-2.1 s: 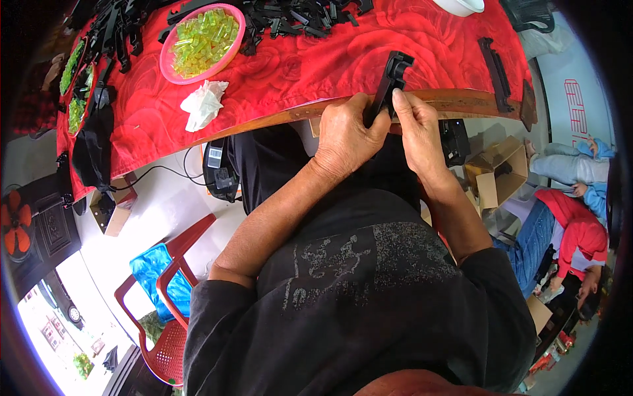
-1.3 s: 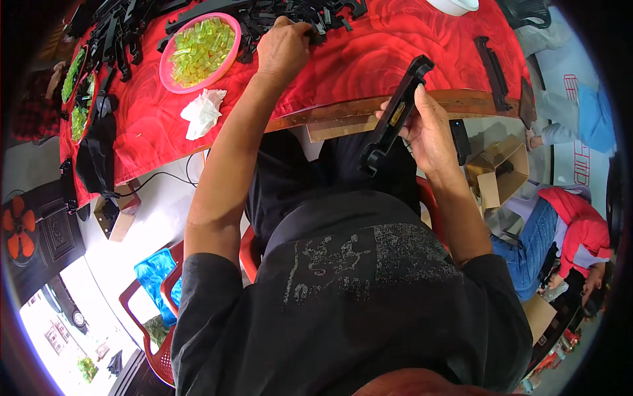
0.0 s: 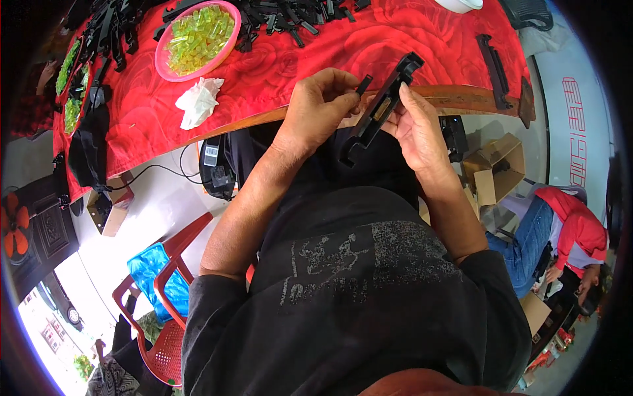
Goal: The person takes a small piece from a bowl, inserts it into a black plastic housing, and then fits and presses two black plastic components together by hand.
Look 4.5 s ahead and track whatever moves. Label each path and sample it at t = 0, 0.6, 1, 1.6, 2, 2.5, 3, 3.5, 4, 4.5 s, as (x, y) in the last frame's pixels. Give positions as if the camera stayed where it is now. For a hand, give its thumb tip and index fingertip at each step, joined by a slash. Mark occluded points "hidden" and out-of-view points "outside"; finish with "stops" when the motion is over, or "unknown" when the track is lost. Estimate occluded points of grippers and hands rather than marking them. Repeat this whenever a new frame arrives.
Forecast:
long black plastic housing: (381, 109) (380, 123) (365, 132) (371, 141) (374, 142) (378, 139) (384, 135) (369, 116) (382, 97) (374, 102)
small black plastic insert: (364, 85) (379, 96) (364, 124) hidden hidden hidden hidden hidden hidden hidden
left hand: (357, 95)/(357, 84) (364, 107)/(370, 98) (352, 115)/(358, 109) (361, 116)/(368, 101) (362, 116)/(370, 94) (364, 108)/(370, 86) (368, 102)/(379, 80) (372, 100)/(380, 79) (391, 110)/(360, 88) (374, 108)/(354, 91)
right hand: (408, 86)/(384, 92) (394, 95)/(371, 106) (371, 135)/(358, 122) (373, 153)/(371, 134) (376, 150)/(377, 131) (382, 147)/(381, 127) (384, 140)/(388, 126) (380, 128)/(391, 131) (391, 110)/(400, 119) (391, 112)/(391, 114)

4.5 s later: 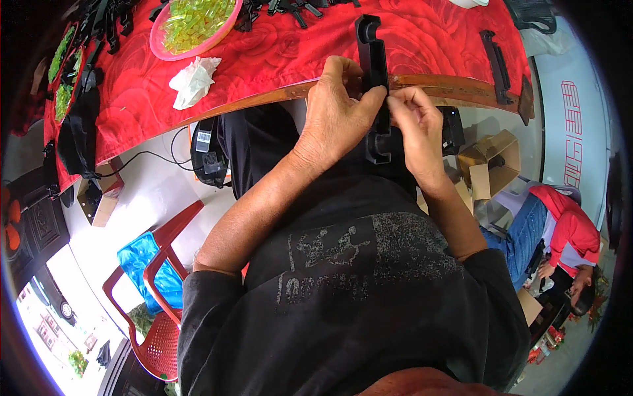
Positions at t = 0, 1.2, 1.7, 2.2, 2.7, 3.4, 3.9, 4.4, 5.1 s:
long black plastic housing: (377, 87) (388, 88) (387, 87) (393, 88) (393, 90) (392, 95) (396, 93) stops
left hand: (377, 92)/(356, 75) (389, 142)/(379, 94) (393, 147)/(385, 95) (380, 127)/(390, 89) (380, 136)/(395, 105) (377, 140)/(395, 103) (376, 141)/(394, 103) (385, 127)/(401, 90) (389, 102)/(383, 77)
right hand: (394, 98)/(393, 100) (408, 77)/(385, 70) (411, 77)/(383, 69) (413, 77)/(385, 71) (418, 79)/(391, 76) (410, 85)/(385, 76) (410, 85)/(386, 74) (414, 79)/(391, 67) (406, 86)/(389, 66)

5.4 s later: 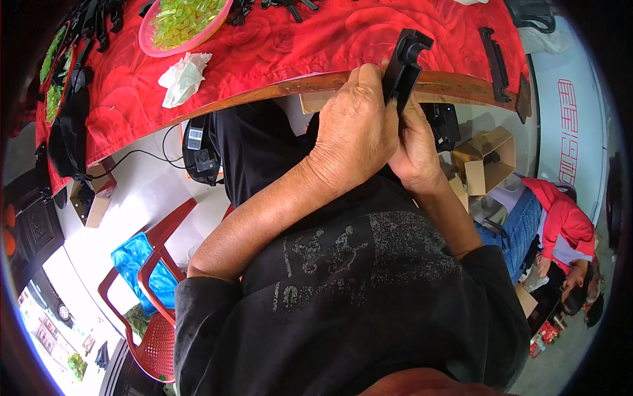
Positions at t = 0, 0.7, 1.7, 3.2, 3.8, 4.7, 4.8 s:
long black plastic housing: (398, 87) (400, 90) (386, 92) (397, 100) (390, 129) (383, 114) (383, 114)
left hand: (386, 103)/(378, 87) (390, 104)/(394, 68) (380, 93)/(383, 84) (383, 116)/(396, 81) (368, 120)/(369, 96) (372, 109)/(359, 94) (372, 108)/(360, 95)
right hand: (400, 90)/(386, 70) (405, 92)/(386, 77) (397, 86)/(380, 75) (407, 75)/(391, 71) (387, 97)/(367, 98) (398, 121)/(389, 114) (398, 122)/(388, 112)

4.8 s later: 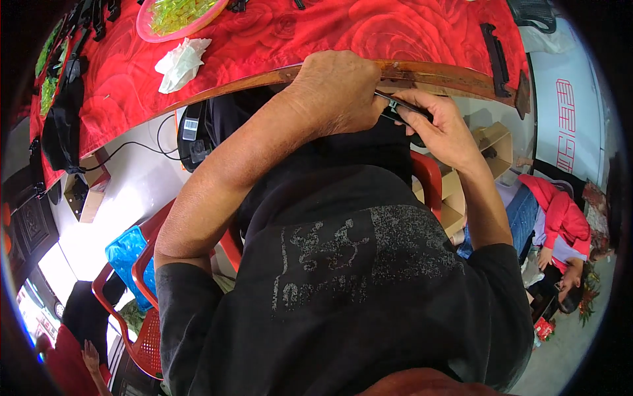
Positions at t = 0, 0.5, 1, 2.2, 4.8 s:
long black plastic housing: (386, 103) (387, 105) (389, 106) (385, 80) (383, 106)
left hand: (375, 97)/(362, 84) (377, 100)/(362, 90) (376, 102)/(360, 91) (362, 76)/(356, 67) (372, 103)/(356, 97)
right hand: (400, 111)/(390, 102) (399, 111)/(389, 98) (398, 112)/(389, 104) (405, 95)/(396, 94) (392, 108)/(399, 100)

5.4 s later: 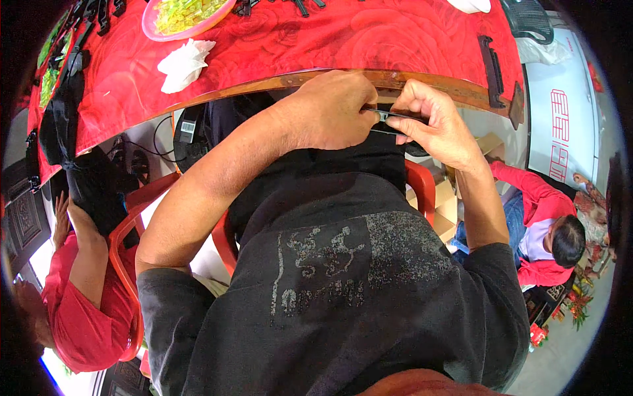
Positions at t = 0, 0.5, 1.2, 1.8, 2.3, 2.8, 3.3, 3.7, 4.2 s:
long black plastic housing: (380, 121) (376, 129) (371, 139) (383, 135) (370, 144) (372, 136) (366, 134) (364, 129) (366, 127)
left hand: (373, 116)/(359, 112) (368, 127)/(356, 125) (366, 138)/(355, 135) (377, 132)/(368, 134) (366, 144)/(359, 139) (363, 135)/(341, 131) (354, 132)/(338, 129) (346, 126)/(340, 119) (345, 123)/(342, 118)
right hand: (389, 120)/(397, 115) (385, 130)/(389, 128) (385, 139)/(381, 137) (397, 135)/(396, 132) (391, 145)/(387, 143) (394, 137)/(395, 133) (389, 135)/(389, 131) (389, 132)/(390, 129) (391, 130)/(382, 121)

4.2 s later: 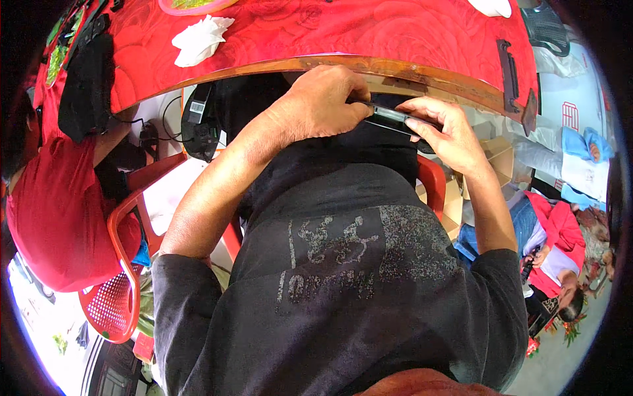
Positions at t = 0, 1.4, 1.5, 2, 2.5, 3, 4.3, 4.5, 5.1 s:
long black plastic housing: (384, 117) (388, 111) (388, 111) (393, 115) (391, 115) (389, 120) (395, 122) stops
small black plastic insert: (389, 114) (393, 110) (393, 110) (397, 113) (396, 113) (392, 119) (402, 121) stops
left hand: (363, 111)/(359, 105) (372, 102)/(367, 98) (373, 102)/(368, 98) (379, 108)/(374, 105) (381, 108)/(374, 103) (380, 115)/(374, 109) (386, 121)/(370, 114) (389, 123)/(375, 117) (392, 122)/(378, 116)
right hand: (409, 122)/(399, 113) (404, 117)/(408, 120) (405, 117)/(409, 119) (409, 119)/(415, 120) (409, 120)/(412, 119) (407, 123)/(412, 121) (419, 124)/(411, 119) (417, 128)/(409, 120) (420, 126)/(408, 115)

